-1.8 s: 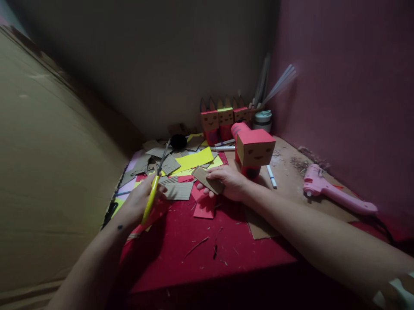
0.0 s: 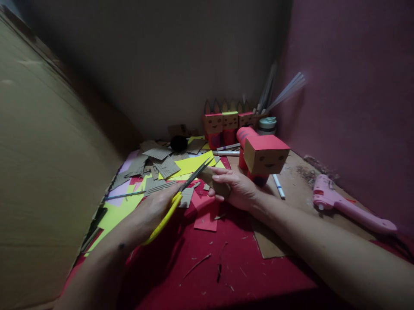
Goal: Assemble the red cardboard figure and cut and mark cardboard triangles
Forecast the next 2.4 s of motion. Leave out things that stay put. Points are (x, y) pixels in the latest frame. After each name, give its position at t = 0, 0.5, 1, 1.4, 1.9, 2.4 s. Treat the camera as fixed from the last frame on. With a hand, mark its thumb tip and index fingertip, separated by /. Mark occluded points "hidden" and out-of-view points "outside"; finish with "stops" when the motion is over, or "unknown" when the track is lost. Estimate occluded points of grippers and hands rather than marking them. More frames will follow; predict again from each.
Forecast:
yellow and red handled scissors: (176, 194) (177, 193) (169, 180) (162, 180) (165, 194) (180, 202)
brown cardboard strip: (214, 180) (215, 181) (202, 193) (199, 189) (213, 168) (212, 172)
right hand: (211, 180)/(201, 170) (211, 179)/(203, 171) (203, 196)/(198, 193) (203, 195)/(205, 190) (214, 172)/(216, 170) (211, 175)/(215, 173)

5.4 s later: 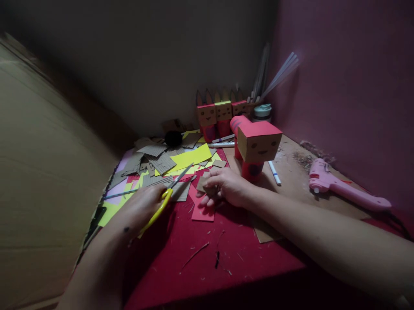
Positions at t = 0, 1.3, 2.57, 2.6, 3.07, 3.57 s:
yellow and red handled scissors: (168, 193) (164, 207) stops
brown cardboard strip: (205, 185) (200, 183) (204, 178) (205, 178) (205, 182) (202, 194)
small brown cardboard piece: hidden (189, 164) (198, 177) (199, 178) (195, 186) hidden
left hand: (168, 198)/(164, 204) (189, 163)/(185, 165) (198, 174)/(201, 169) (198, 175)/(202, 170) (193, 178)/(193, 182) (202, 187)/(202, 180)
right hand: (203, 188)/(203, 185) (201, 184)/(199, 183) (199, 179)/(199, 175) (199, 179)/(199, 175) (201, 179)/(197, 182) (204, 200)/(201, 198)

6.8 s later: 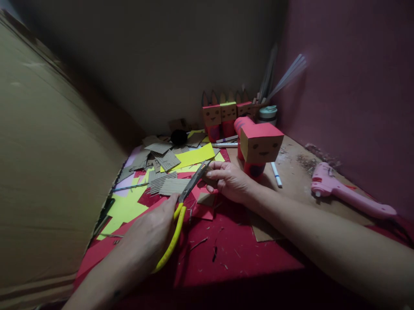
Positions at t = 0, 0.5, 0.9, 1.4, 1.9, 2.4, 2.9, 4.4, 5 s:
brown cardboard strip: (208, 175) (208, 176) (206, 175) (213, 168) (215, 169) (210, 185) (209, 184) (206, 188) (202, 182)
small brown cardboard piece: (206, 199) (206, 199) (206, 199) (206, 199) (202, 189) (198, 181) (194, 181) hidden hidden
right hand: (204, 176)/(210, 174) (203, 177)/(211, 176) (201, 178)/(204, 173) (207, 173)/(213, 166) (209, 169)/(212, 166) (203, 177)/(201, 180) (201, 171)/(201, 179) (203, 193)/(200, 187) (201, 177)/(204, 177)

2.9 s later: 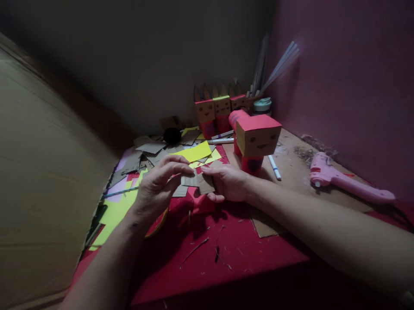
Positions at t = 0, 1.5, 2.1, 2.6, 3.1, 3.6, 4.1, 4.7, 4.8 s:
brown cardboard strip: (206, 183) (204, 187) (199, 181) (199, 179) (198, 179) (198, 177) (197, 174) (196, 177) (194, 179)
left hand: (185, 175)/(194, 176) (206, 199)/(205, 176) (199, 189)/(201, 171) (200, 188)/(200, 169) (198, 186)/(200, 170) (200, 187)/(197, 167) (200, 180)/(192, 184) (199, 182)/(188, 188) (197, 182)/(187, 187)
right hand: (197, 169)/(197, 177) (201, 192)/(197, 186) (197, 176)/(201, 175) (195, 174)/(199, 176) (194, 173)/(200, 179) (195, 182)/(199, 184) (196, 181)/(195, 183) (192, 183)/(195, 187) (192, 179)/(194, 188)

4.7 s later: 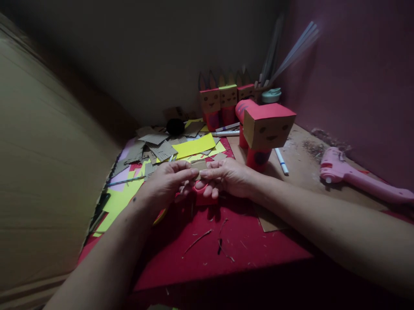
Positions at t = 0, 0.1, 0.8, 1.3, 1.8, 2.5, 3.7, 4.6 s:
brown cardboard strip: (199, 168) (198, 170) (200, 173) (204, 172) (202, 172) (200, 174) (204, 177) (203, 177)
left hand: (203, 173)/(191, 179) (200, 174)/(190, 178) (201, 174)/(192, 178) (203, 168)/(194, 179) (204, 172)/(197, 178) (202, 169)/(198, 172) unknown
right hand: (195, 174)/(199, 178) (195, 170)/(197, 179) (195, 174)/(193, 181) (201, 171)/(199, 178) (200, 175)/(200, 180) (198, 180)/(205, 183) (201, 180)/(203, 181) (202, 179)/(209, 181)

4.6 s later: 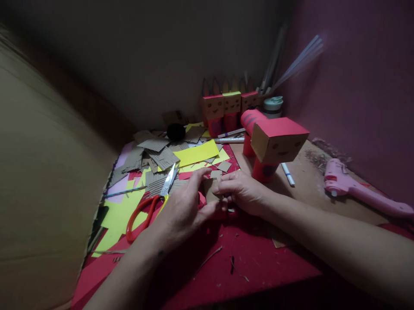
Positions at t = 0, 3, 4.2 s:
yellow and red handled scissors: (158, 201) (164, 205) (174, 213)
brown cardboard strip: (212, 190) (210, 194) (221, 210)
left hand: (216, 201)/(212, 171) (187, 210)/(182, 197) (217, 213)/(188, 189)
right hand: (212, 194)/(219, 195) (209, 197)/(217, 197) (218, 225)/(220, 216)

